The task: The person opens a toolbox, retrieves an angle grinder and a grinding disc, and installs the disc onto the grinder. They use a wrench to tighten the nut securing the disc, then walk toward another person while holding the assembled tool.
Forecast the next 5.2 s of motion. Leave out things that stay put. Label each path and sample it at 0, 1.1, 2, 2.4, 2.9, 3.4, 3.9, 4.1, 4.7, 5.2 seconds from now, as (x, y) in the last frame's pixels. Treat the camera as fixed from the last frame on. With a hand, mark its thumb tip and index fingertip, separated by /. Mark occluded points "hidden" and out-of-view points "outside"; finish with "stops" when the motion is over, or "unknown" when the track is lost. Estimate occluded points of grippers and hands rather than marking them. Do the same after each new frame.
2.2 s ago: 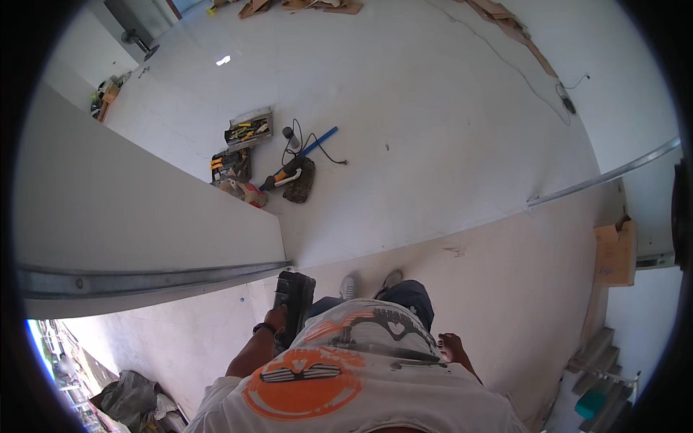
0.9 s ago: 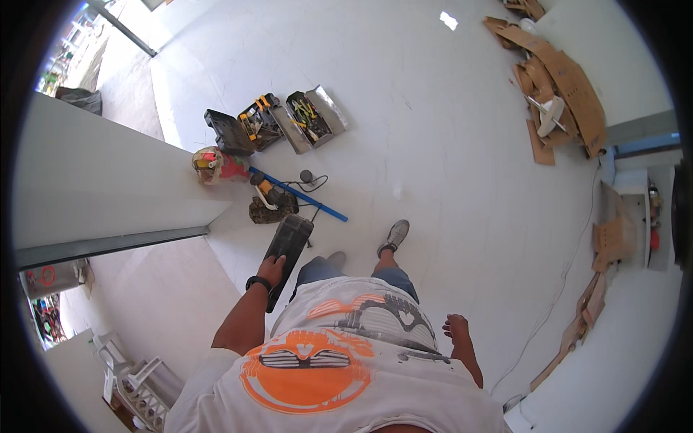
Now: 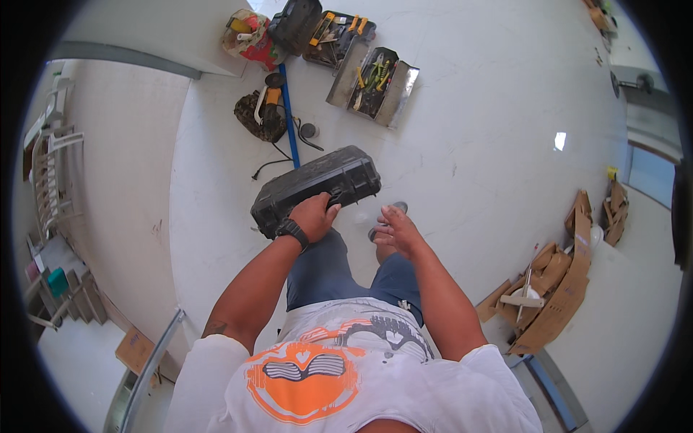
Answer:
black plastic tool case: (316, 189) (357, 167) (347, 167) (342, 163) (341, 166) (335, 174) (336, 174) (336, 173) (326, 167) (325, 163)
small jar with dark lid: (310, 131) (310, 131) (310, 131) (310, 131) (310, 131) (311, 136) (323, 106) (323, 114) hidden hidden
left hand: (337, 208)/(327, 205) (348, 174)/(354, 176) (355, 201)/(354, 199) (340, 194)/(350, 197) (327, 196)/(335, 197) (319, 189)/(324, 189) (315, 187)/(320, 186) (299, 177)/(305, 177) (291, 165)/(284, 164) (335, 186)/(322, 182)
right hand: (384, 206)/(383, 208) (398, 174)/(411, 180) (381, 155)/(385, 159) (376, 152)/(383, 162) (371, 147)/(379, 156) (318, 140)/(305, 127) (319, 106)/(313, 90) (309, 110)/(305, 94) (352, 154)/(355, 149) (354, 158)/(355, 137)

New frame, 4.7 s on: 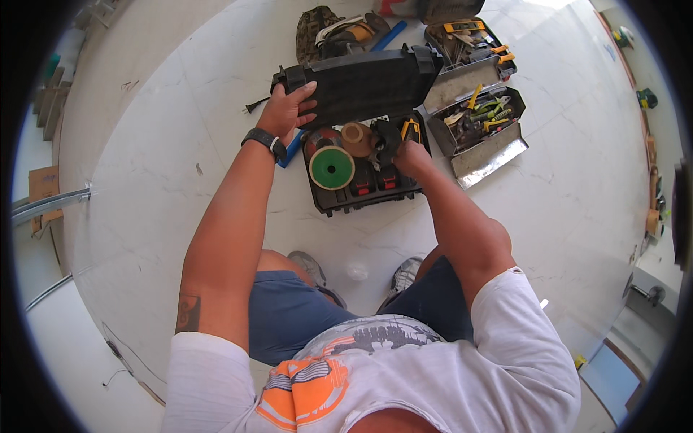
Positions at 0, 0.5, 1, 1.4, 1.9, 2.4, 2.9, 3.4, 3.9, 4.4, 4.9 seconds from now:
green polishing pad with white rim: (331, 169) (332, 168) (336, 182) (330, 189) (334, 189) (333, 190) (336, 190) (336, 189) (338, 185) (329, 190) (329, 190)
yellow and black cordless angle grinder: (390, 132) (390, 132) (390, 132) (380, 136) (378, 135) (380, 136) (378, 140) (378, 158) (399, 185) (215, 221) (188, 249)
red and black abrasive disc: (323, 141) (323, 141) (323, 141) (323, 141) (323, 141) (323, 141) (323, 141) (323, 141) (323, 141) (320, 148) (340, 127)
round metal flange nut: hidden hidden hidden hidden hidden hidden hidden hidden (357, 137) (132, 169) (105, 227)
black grinder guard: (386, 144) (387, 142) (379, 158) (383, 174) (383, 174) (383, 174) (383, 174) hidden hidden hidden hidden
left hand: (312, 83)/(303, 81) (337, 180)/(324, 164) (331, 186)/(321, 185) (325, 201)/(304, 192) (344, 216)/(307, 194) (349, 217)/(311, 191) (358, 218)/(318, 192) (360, 213)/(321, 189) (355, 194)/(328, 182) (188, 190)/(212, 181) (168, 230)/(178, 217)
right hand: (392, 159)/(400, 156) (391, 167)/(414, 141) (376, 176)/(387, 170) (391, 137)/(388, 130) (391, 135)/(386, 126) (395, 146)/(388, 129) (395, 153)/(390, 137) (398, 177)/(400, 159) (402, 213)/(411, 215) (322, 151)/(342, 132) (351, 124)/(353, 117)

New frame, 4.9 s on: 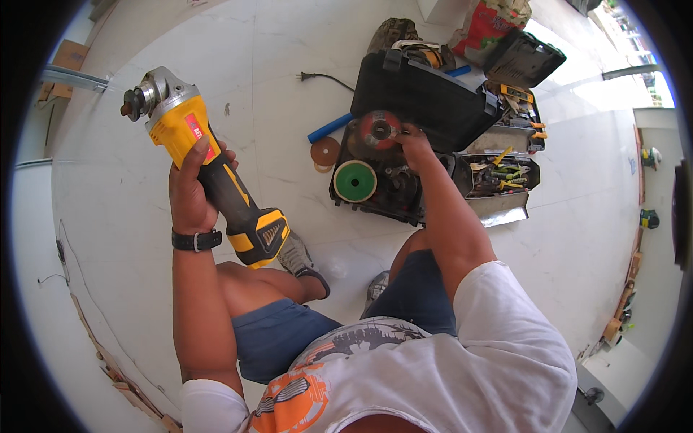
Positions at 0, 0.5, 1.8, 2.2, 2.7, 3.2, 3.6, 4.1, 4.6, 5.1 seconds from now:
yellow and black cordless angle grinder: (211, 168) (225, 161) (219, 173) (219, 171) (218, 170) (220, 165) (219, 166) (199, 194) (191, 209) (201, 199)
red and black abrasive disc: (380, 130) (355, 196) (334, 240) (340, 230) stops
brown grinding disc: (325, 152) (325, 152) (325, 152) (325, 152) (325, 152) (325, 152) (325, 152) (325, 152) (315, 152) (311, 173)
yellow-green cutting disc: hidden (361, 147) (361, 147) (359, 143) (359, 143) (352, 190) (358, 189) stops
round metal flange nut: (131, 104) (158, 87) (150, 89) (146, 91) (142, 92) (153, 84) (156, 78) (151, 108) (141, 134) (157, 121)
left hand: (198, 140)/(209, 135) (218, 126)/(224, 126) (208, 138)/(222, 136) (208, 143)/(224, 138) (204, 142)/(224, 141) (213, 133)/(224, 134) (208, 128)/(214, 126) (192, 169)/(196, 162) (184, 192)/(188, 183) (199, 185)/(199, 173)
right hand: (390, 132)/(393, 127) (362, 188)/(366, 178) (335, 236)/(335, 222) (363, 145)/(374, 144) (366, 143)/(364, 145) (359, 184)/(360, 182) (368, 171)/(373, 169) (318, 175)/(320, 164) (320, 159)/(323, 135) (319, 172)/(315, 166)

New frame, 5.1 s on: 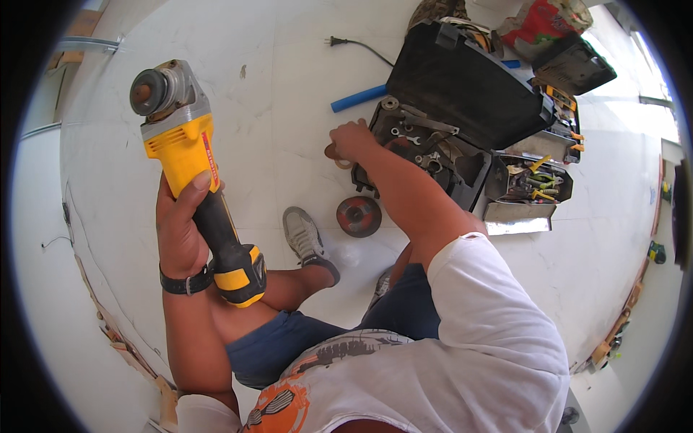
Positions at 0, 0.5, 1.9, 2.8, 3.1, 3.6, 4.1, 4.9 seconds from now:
yellow and black cordless angle grinder: (200, 186) (266, 145) (268, 128) (272, 132) (275, 131) (282, 139) (282, 143) (296, 154)
brown grinding disc: (335, 150) (397, 90) (365, 199) (380, 207) (375, 211) (376, 228) (380, 236) (348, 243)
round metal flange nut: (147, 92) (246, 28) (353, 62) (373, 71) (376, 72) (373, 74) (396, 96) (345, 66)
left hand: (197, 173)/(200, 153) (280, 130)/(269, 103) (311, 132)/(248, 83) (311, 134)/(250, 80) (313, 134)/(252, 77) (326, 140)/(261, 83) (321, 131)/(261, 87) (332, 144)/(298, 99)
right hand: (342, 149)/(339, 141) (405, 82)/(403, 67) (337, 90)/(371, 46) (357, 101)/(386, 57) (359, 96)/(383, 60) (357, 99)/(384, 64) (370, 115)/(403, 65) (336, 101)/(367, 42)

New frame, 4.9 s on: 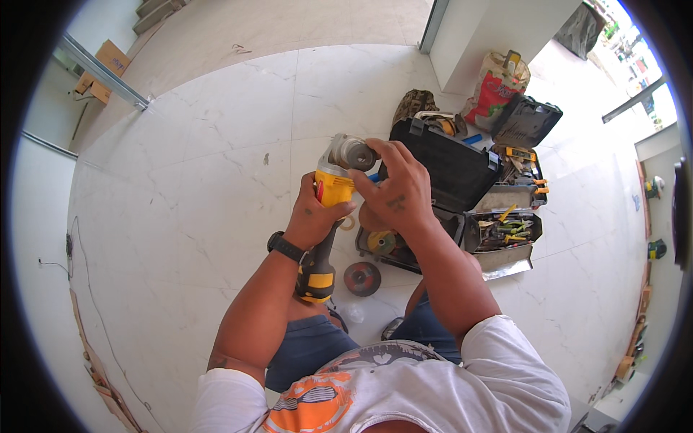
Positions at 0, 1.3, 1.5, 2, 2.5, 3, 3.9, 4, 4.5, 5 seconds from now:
yellow and black cordless angle grinder: (327, 212) (325, 209) (325, 210) (318, 198) (319, 198) (320, 199) (324, 200) (325, 201) (334, 214) (332, 219)
brown grinding disc: (374, 216) (385, 227) (381, 219) (377, 228) (380, 230) (383, 233) (405, 231) (388, 230) (377, 220) (381, 223)
round metal flange nut: (362, 157) (368, 160) (366, 161) (377, 165) (377, 166) (379, 167) (383, 171) (379, 169) (377, 167) (364, 159)
left hand: (351, 204)/(327, 178) (350, 207)/(322, 180) (351, 208)/(320, 177) (344, 204)/(308, 165) (342, 202)/(310, 165) unknown
right hand: (358, 175)/(371, 144) (365, 174)/(372, 154) (365, 178)/(376, 146) (370, 186)/(387, 156) (372, 186)/(387, 156) (373, 183)/(382, 158) (387, 163)/(374, 176) (380, 165)/(382, 156) (360, 170)/(382, 156) (355, 176)/(373, 145)

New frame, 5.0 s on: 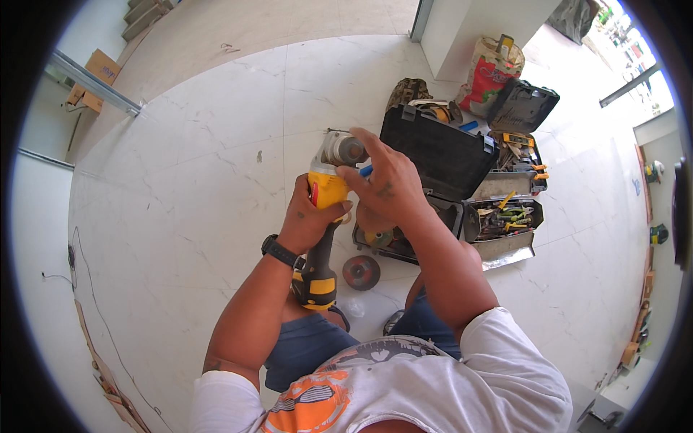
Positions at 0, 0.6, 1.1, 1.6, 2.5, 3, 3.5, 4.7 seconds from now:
yellow and black cordless angle grinder: (323, 214) (323, 204) (319, 199) (323, 202) (326, 202) (332, 222) (345, 233) (341, 238)
brown grinding disc: (371, 216) (369, 221) (370, 219) (368, 230) (376, 237) (402, 196) (347, 154) (347, 156)
round metal flange nut: (351, 150) (360, 157) (346, 163) (358, 169) (361, 170) hidden hidden hidden
left hand: (346, 205)/(323, 180) (350, 204)/(317, 162) (339, 189)/(304, 151) (346, 195)/(313, 155) (344, 195)/(312, 153) (348, 194)/(320, 162) (351, 188)/(337, 173) (348, 189)/(339, 171)
right hand: (342, 169)/(359, 136) (349, 174)/(369, 145) (343, 183)/(352, 144) (353, 169)/(362, 170) (349, 177)/(366, 168) (405, 135)/(390, 150) (326, 104)/(347, 107) (352, 123)/(360, 137)

